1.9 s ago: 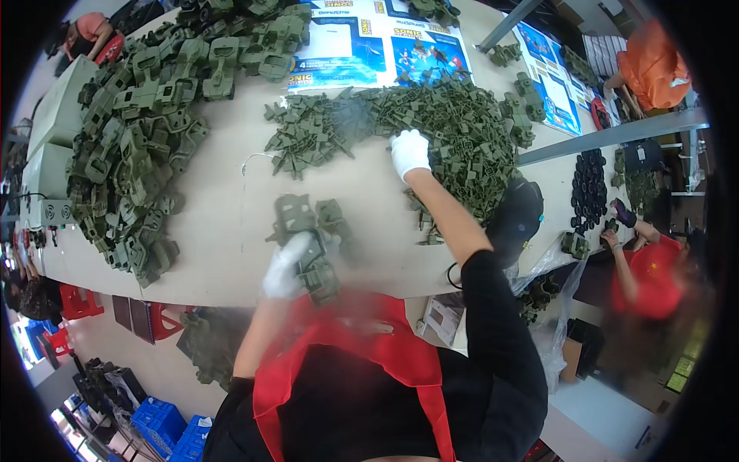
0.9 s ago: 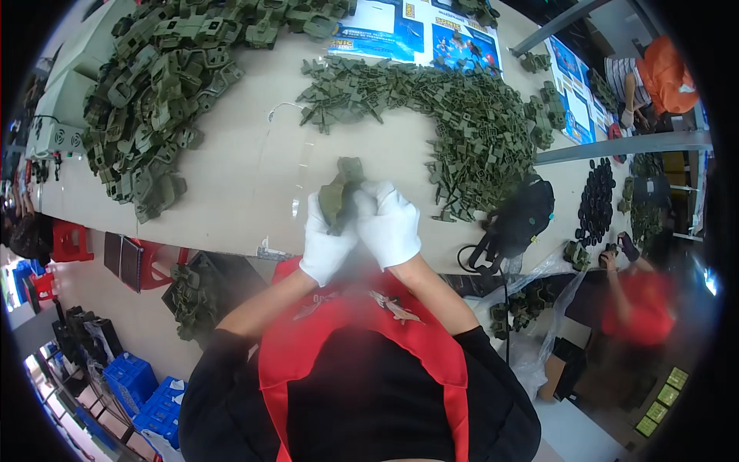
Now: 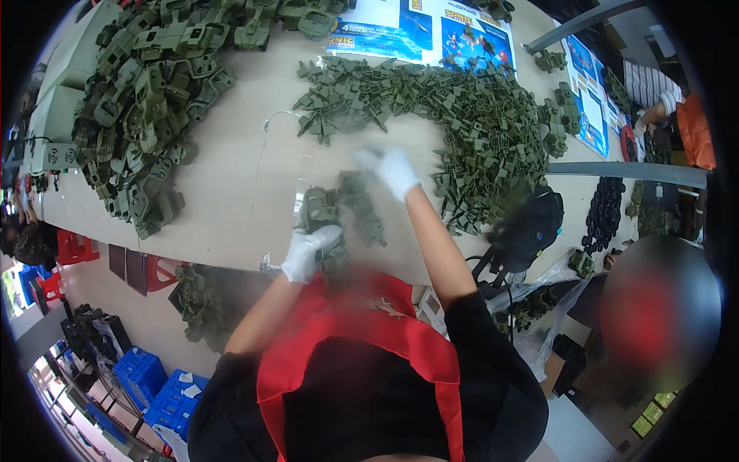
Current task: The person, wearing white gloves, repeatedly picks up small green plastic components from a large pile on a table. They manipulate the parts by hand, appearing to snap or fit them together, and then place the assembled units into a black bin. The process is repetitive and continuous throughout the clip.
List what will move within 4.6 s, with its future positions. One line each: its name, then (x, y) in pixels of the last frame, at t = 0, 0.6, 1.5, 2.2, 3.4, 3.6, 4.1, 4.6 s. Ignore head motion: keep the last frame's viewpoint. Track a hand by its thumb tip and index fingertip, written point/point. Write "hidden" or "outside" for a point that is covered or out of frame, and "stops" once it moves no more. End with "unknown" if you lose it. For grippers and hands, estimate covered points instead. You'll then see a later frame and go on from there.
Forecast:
green toy vehicle body: (324, 231) (303, 215) (293, 229) (293, 224) (286, 237) (335, 226) (348, 293) (339, 286)
left hand: (339, 235)/(335, 215) (321, 229)/(322, 207) (317, 245)/(315, 216) (285, 224)/(298, 198) (290, 234)/(299, 203) (339, 267)/(342, 245) (355, 312)/(348, 272) (356, 295)/(354, 274)
right hand: (359, 159)/(362, 160) (355, 252)/(357, 241) (335, 257)/(340, 255) (363, 200)/(362, 181) (340, 261)/(338, 217) (358, 258)/(363, 215) (375, 305)/(364, 272) (358, 275)/(360, 245)

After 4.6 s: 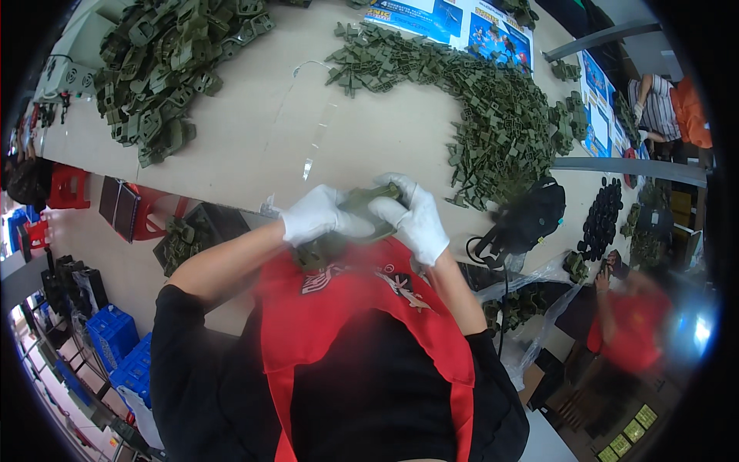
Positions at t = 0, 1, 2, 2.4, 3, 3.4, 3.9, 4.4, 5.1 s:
green toy vehicle body: (350, 222) (377, 209) (370, 224) (359, 211) (576, 126) (564, 106) hidden hidden hidden
green toy vehicle body: hidden hidden hidden hidden hidden (154, 133) (331, 112) (332, 164) (342, 145)
left hand: (369, 230)/(366, 214) (360, 220)/(352, 171) (356, 236)/(348, 191) (360, 225)/(363, 179) (249, 127)/(215, 122) (165, 138)/(144, 125) (316, 150)/(297, 131) (322, 194)/(341, 161) (337, 127)/(352, 110)
right hand: (373, 209)/(378, 183) (431, 216)/(433, 193) (359, 231)/(357, 191) (352, 252)/(374, 209) (586, 134)/(578, 127) (561, 114)/(551, 110) (323, 148)/(341, 123) (378, 192)/(378, 176) (402, 116)/(409, 106)

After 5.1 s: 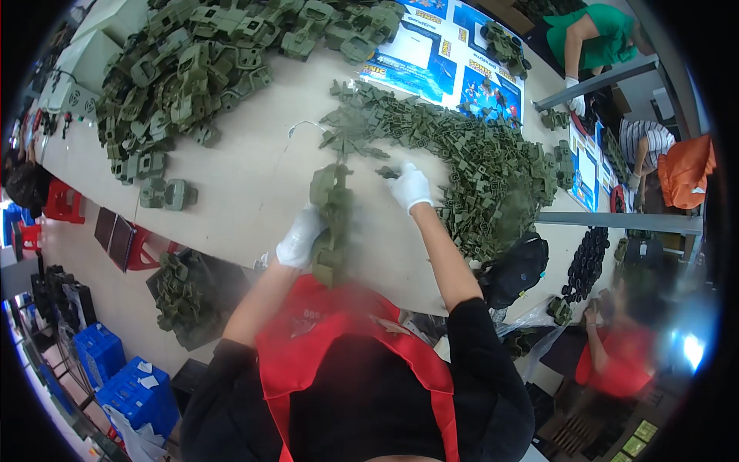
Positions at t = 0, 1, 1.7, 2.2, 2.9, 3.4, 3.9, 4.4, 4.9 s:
green toy vehicle body: (331, 222) (275, 250) (345, 261) (343, 264) (334, 246) (314, 244) (305, 224) (300, 231) (290, 231)
small green plastic insert: (388, 173) hidden (383, 243) (380, 239) hidden hidden hidden hidden hidden
left hand: (326, 209)/(342, 183) (270, 230)/(279, 216) (361, 263)/(352, 229) (362, 263)/(350, 232) (361, 262)/(339, 231) (322, 253)/(325, 234) (318, 231)/(318, 215) (324, 250)/(325, 230) (313, 247)/(314, 227)
right hand: (389, 179)/(397, 169) (327, 233)/(327, 231) (370, 255)/(376, 229) (375, 246)/(383, 232) (358, 227)/(365, 224) (375, 158)/(381, 148) (350, 262)/(356, 251) (331, 275)/(337, 270) (331, 259)/(336, 254)

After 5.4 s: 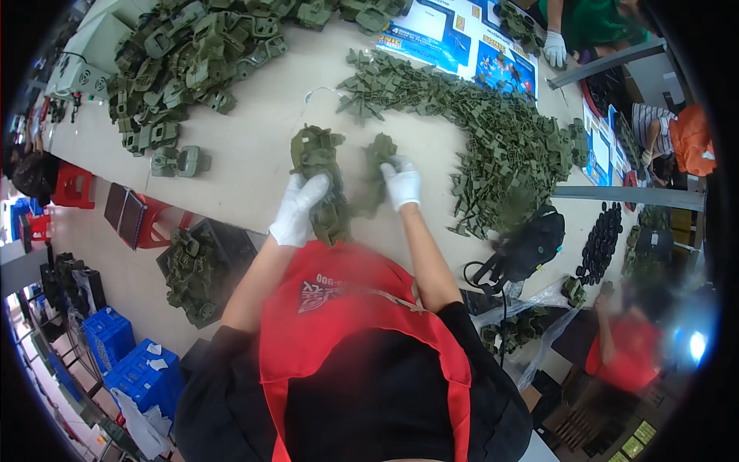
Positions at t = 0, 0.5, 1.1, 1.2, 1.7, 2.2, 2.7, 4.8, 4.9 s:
green toy vehicle body: (321, 185) (345, 188) (335, 172) (332, 176) (366, 255) (360, 258) (360, 255) (369, 240) (369, 241)
green vehicle side panel: (375, 174) (365, 209) hidden hidden hidden hidden hidden hidden hidden
left hand: (321, 178)/(325, 162) (311, 206)/(347, 158) (340, 174)/(349, 149) (342, 172)/(351, 149) (374, 284)/(381, 245) (374, 279)/(377, 247) (382, 266)/(382, 239) (372, 255)/(374, 207) (372, 252)/(375, 206)
right hand: (384, 165)/(392, 158) (368, 190)/(370, 170) (374, 206)/(383, 168) (372, 203)/(380, 171) (380, 276)/(373, 225) (373, 259)/(377, 232) (385, 248)/(393, 206) (360, 271)/(374, 222) (359, 269)/(374, 224)

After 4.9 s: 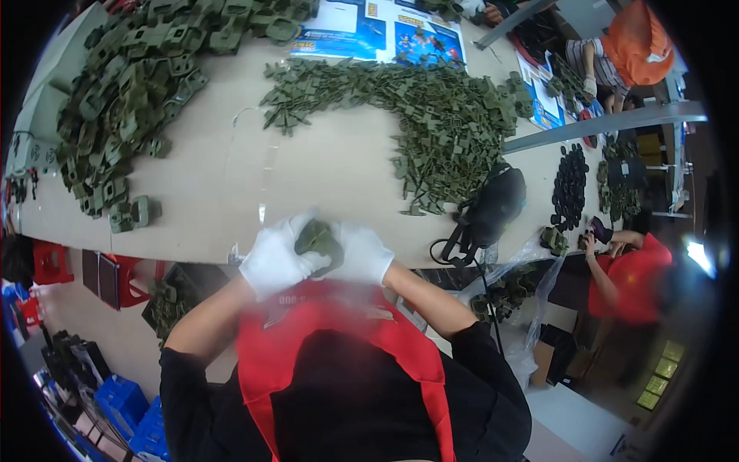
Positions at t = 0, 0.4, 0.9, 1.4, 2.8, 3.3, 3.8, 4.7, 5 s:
green toy vehicle body: (318, 245) (425, 134) (518, 89) hidden hidden hidden hidden hidden hidden
green toy vehicle body: (134, 215) (134, 215) (138, 218) (257, 190) (317, 198) (313, 211) (293, 214) (290, 198) (267, 215)
left hand: (320, 255)/(313, 209) (314, 178)/(279, 146) (137, 204)/(129, 233) (269, 215)/(260, 206) (319, 206)/(321, 182) (314, 208)/(310, 174) (311, 214)/(300, 173) (316, 213)/(294, 178) (278, 221)/(275, 196)
right hand: (317, 275)/(322, 227) (431, 116)/(424, 114) (530, 93)/(520, 90) (263, 214)/(269, 179) (328, 179)/(342, 162) (337, 199)/(341, 177) (322, 183)/(330, 174) (308, 175)/(318, 177) (305, 127)/(309, 117)

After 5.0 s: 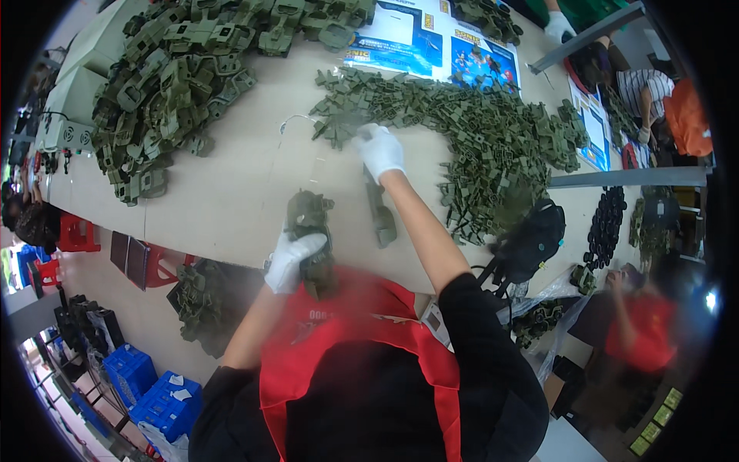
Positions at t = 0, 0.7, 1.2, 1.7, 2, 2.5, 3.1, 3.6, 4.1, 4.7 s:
green toy vehicle body: (312, 240) (306, 238) (313, 256) (308, 249) (315, 240) (300, 230) (303, 230) (314, 244) (303, 221) (353, 296)
green vehicle side panel: (379, 208) (379, 208) (379, 208) (379, 208) (373, 213) (351, 212) (308, 282) (313, 316) hidden hidden
left hand: (322, 242)/(320, 216) (322, 240)/(323, 230) (329, 267)/(326, 255) (322, 261)/(319, 244) (316, 235)/(324, 222) (264, 223)/(309, 210) (257, 239)/(308, 210) (279, 260)/(323, 207) (317, 233)/(322, 200) (358, 318)/(357, 264)
right hand: (355, 144)/(360, 134) (356, 263)/(361, 257) (347, 283)/(349, 277) (343, 272)/(349, 272) (376, 206)/(385, 200) (364, 196)/(374, 180) (341, 223)/(339, 203) (337, 239)/(334, 225) (348, 261)/(353, 216) (372, 312)/(359, 261)

